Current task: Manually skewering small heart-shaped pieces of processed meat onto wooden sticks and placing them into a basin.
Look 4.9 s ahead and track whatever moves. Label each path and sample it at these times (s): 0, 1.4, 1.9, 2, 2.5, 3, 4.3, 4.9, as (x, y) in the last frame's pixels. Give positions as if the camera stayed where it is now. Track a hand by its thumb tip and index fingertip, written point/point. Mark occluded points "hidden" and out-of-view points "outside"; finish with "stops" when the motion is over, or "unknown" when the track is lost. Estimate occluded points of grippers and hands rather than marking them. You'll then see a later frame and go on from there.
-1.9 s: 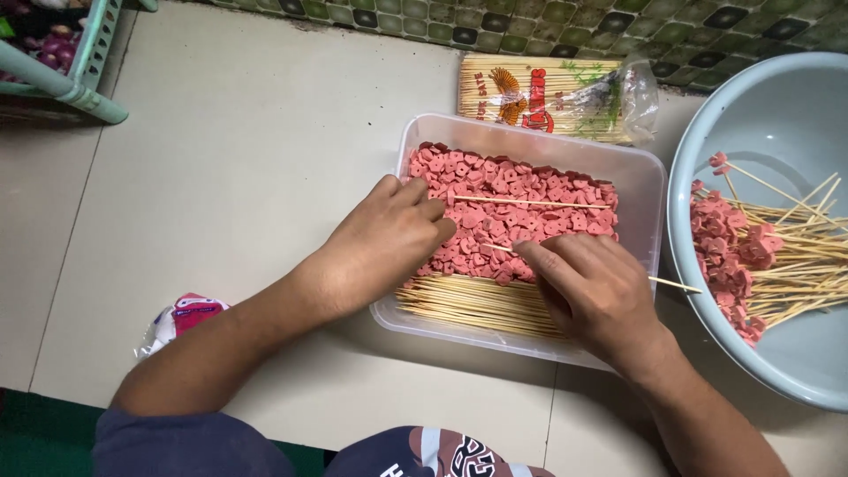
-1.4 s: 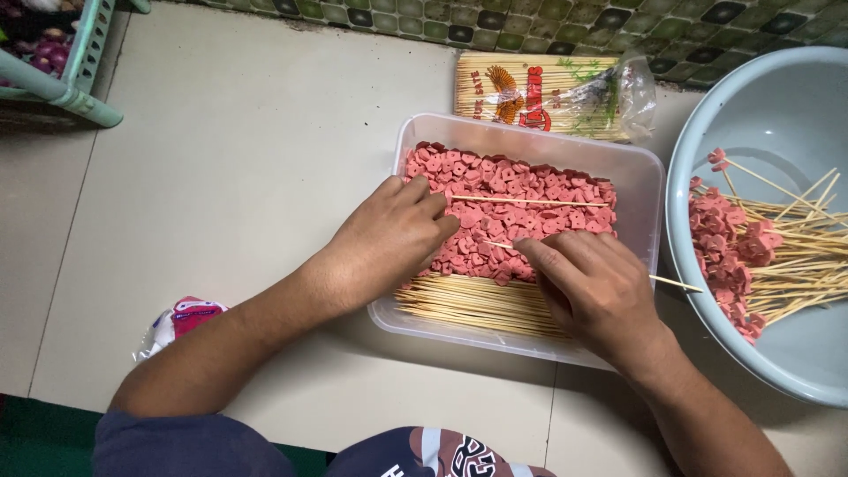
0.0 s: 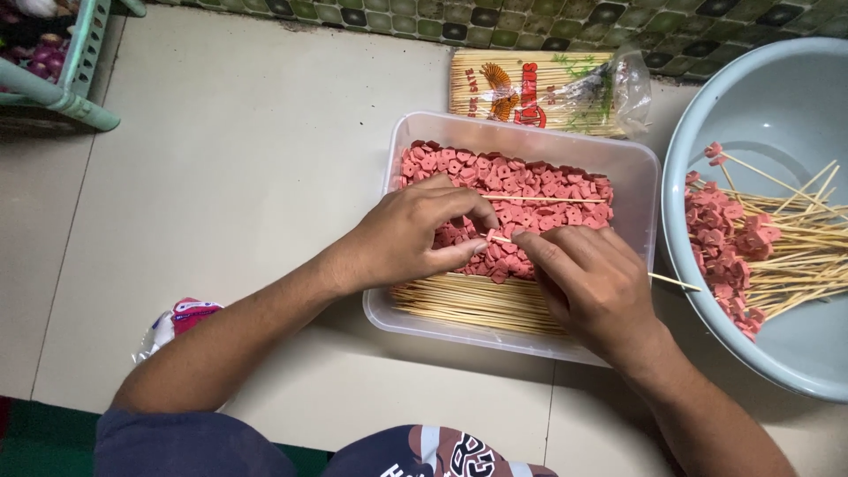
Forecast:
wooden skewer: (594, 264) (595, 258) (596, 256) (590, 249) (542, 201) (535, 209) stops
left hand: (475, 244)/(488, 223) (472, 240)/(478, 215) (476, 243)/(474, 229) (475, 242)/(472, 229) (445, 196)/(441, 187) (438, 201)/(440, 192) (471, 250)/(471, 228) (464, 272)/(463, 249)
right hand: (538, 252)/(525, 242) (538, 248)/(524, 242) (535, 248)/(523, 241) (537, 244)/(525, 235) (561, 215)/(553, 198) (560, 228)/(553, 216) (537, 251)/(527, 232) (529, 291)/(525, 284)

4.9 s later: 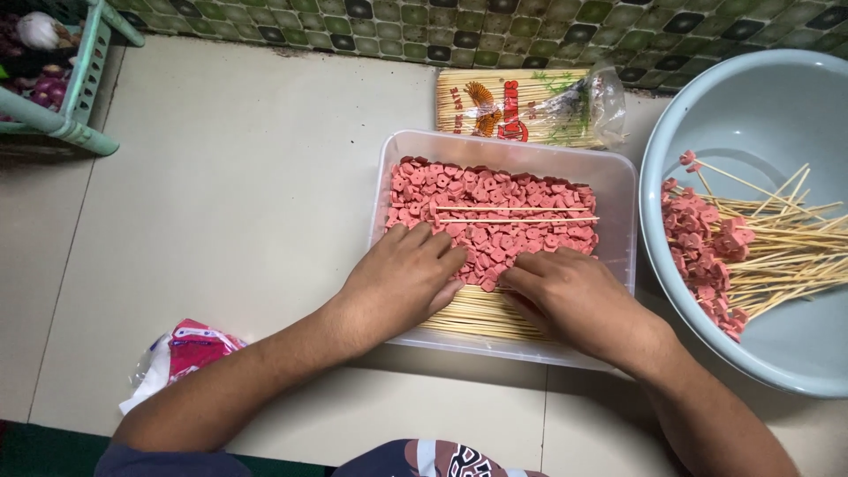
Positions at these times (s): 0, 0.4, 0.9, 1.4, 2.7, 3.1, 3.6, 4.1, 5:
wooden skewer: hidden hidden hidden hidden hidden hidden hidden (547, 279) (561, 262)
left hand: (455, 281)/(453, 258) (453, 301)/(456, 275) (466, 306)/(467, 285) (459, 307)/(460, 285) (452, 299)/(452, 279) (455, 289)/(454, 277) (452, 289)/(453, 276) (472, 274)/(465, 263) (469, 252)/(467, 241)
right hand: (519, 297)/(515, 290) (523, 305)/(527, 296) (525, 305)/(529, 294) (523, 308)/(531, 302) (523, 309)/(531, 305) (524, 312)/(534, 305) (523, 305)/(528, 297) (521, 283)/(518, 275) (538, 266)/(514, 243)

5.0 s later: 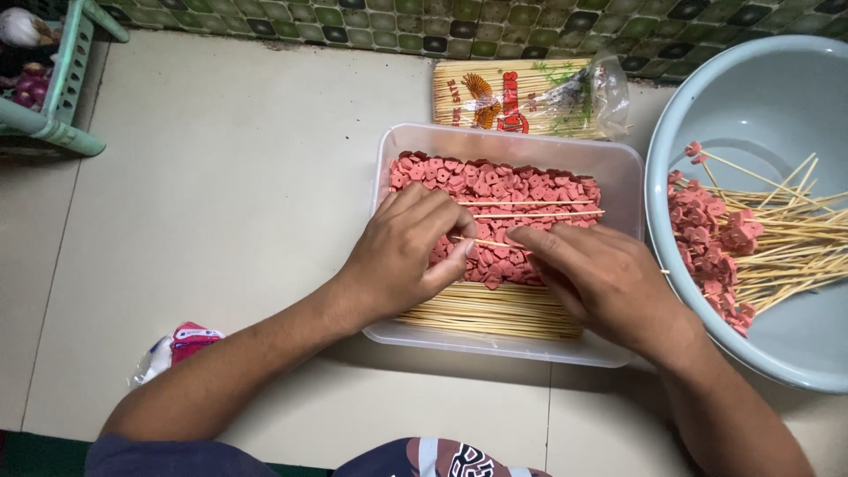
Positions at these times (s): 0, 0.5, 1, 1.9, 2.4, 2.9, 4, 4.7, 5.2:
wooden skewer: (560, 254) (567, 258) (566, 259) (569, 264) (568, 264) (579, 269) (575, 267) (516, 219) (513, 217)
left hand: (468, 245)/(465, 234) (439, 254)/(447, 233) (425, 247)/(438, 235) (443, 257)/(446, 239) (452, 252)/(449, 232) (452, 248)/(448, 237) (450, 243)/(454, 236) (416, 213)/(414, 204) (414, 209)/(412, 204)
right hand: (537, 258)/(513, 235) (543, 263)/(507, 234) (540, 264)/(503, 238) (540, 267)/(508, 243) (540, 268)/(506, 241) (546, 278)/(516, 236) (540, 273)/(512, 237) (551, 223)/(544, 203) (555, 235)/(540, 211)

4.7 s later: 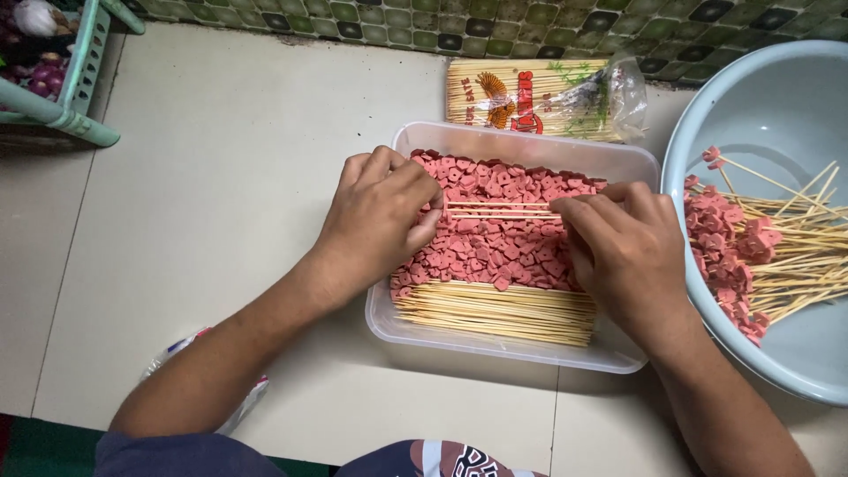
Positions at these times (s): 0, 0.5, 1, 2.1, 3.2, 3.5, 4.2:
left hand: (431, 208)/(429, 199) (428, 205)/(426, 200) (422, 203)/(422, 195) (461, 302)/(464, 271) (450, 300)/(442, 288) (445, 304)/(440, 289) (448, 291)/(437, 286)
right hand: (565, 222)/(560, 201) (568, 234)/(554, 210) (566, 236)/(548, 206) (532, 294)/(526, 290) (525, 304)/(523, 299) stops

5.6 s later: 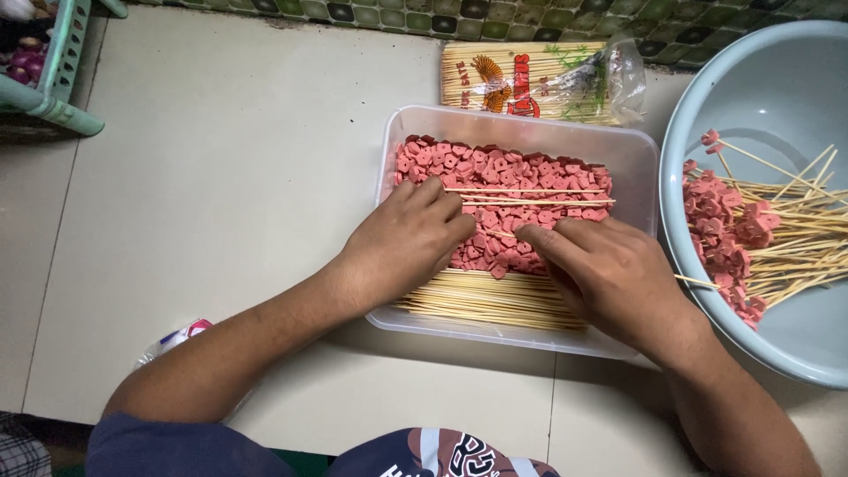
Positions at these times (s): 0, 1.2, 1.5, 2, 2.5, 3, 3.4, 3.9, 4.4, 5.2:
wooden skewer: (600, 258) (597, 262) (596, 262) (594, 264) (598, 262) (594, 264) (547, 221) (527, 210) (524, 206) (524, 203)
left hand: (446, 239)/(462, 226) (471, 229)/(479, 221) (474, 233)/(480, 225) (474, 242)/(476, 230) (469, 233)/(480, 224) (469, 240)/(479, 229) (435, 212)/(458, 193) (425, 201)/(442, 184) stops
right hand: (552, 253)/(528, 235) (548, 259)/(526, 240) (546, 257)/(525, 238) (543, 259)/(523, 243) (546, 253)/(528, 238) (541, 258)/(523, 244) (561, 226)/(547, 215) (558, 218)/(548, 203) (557, 229)/(541, 205) (560, 230)/(542, 199)

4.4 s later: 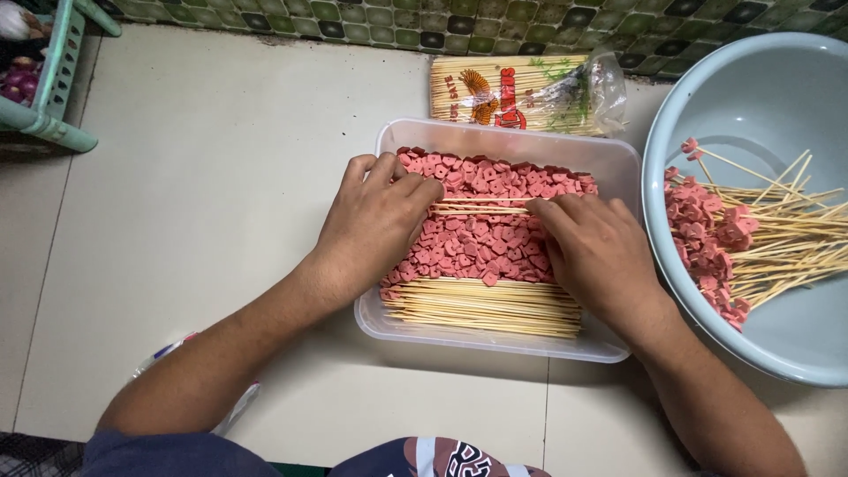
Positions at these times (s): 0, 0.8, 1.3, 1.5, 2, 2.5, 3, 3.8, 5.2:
left hand: (416, 208)/(434, 193) (417, 208)/(433, 192) (470, 274)/(470, 257) (461, 292)/(455, 272) (441, 299)/(438, 279) (438, 298)/(434, 283) (437, 295)/(431, 283) (433, 292)/(425, 285) (473, 250)/(472, 238)
right hand: (548, 233)/(532, 209) (551, 233)/(532, 203) (538, 254)/(528, 245) (521, 267)/(514, 261) (507, 293)/(507, 291) (509, 296)/(509, 295) (509, 300)/(510, 296) (510, 299)/(508, 295) (530, 261)/(518, 241)

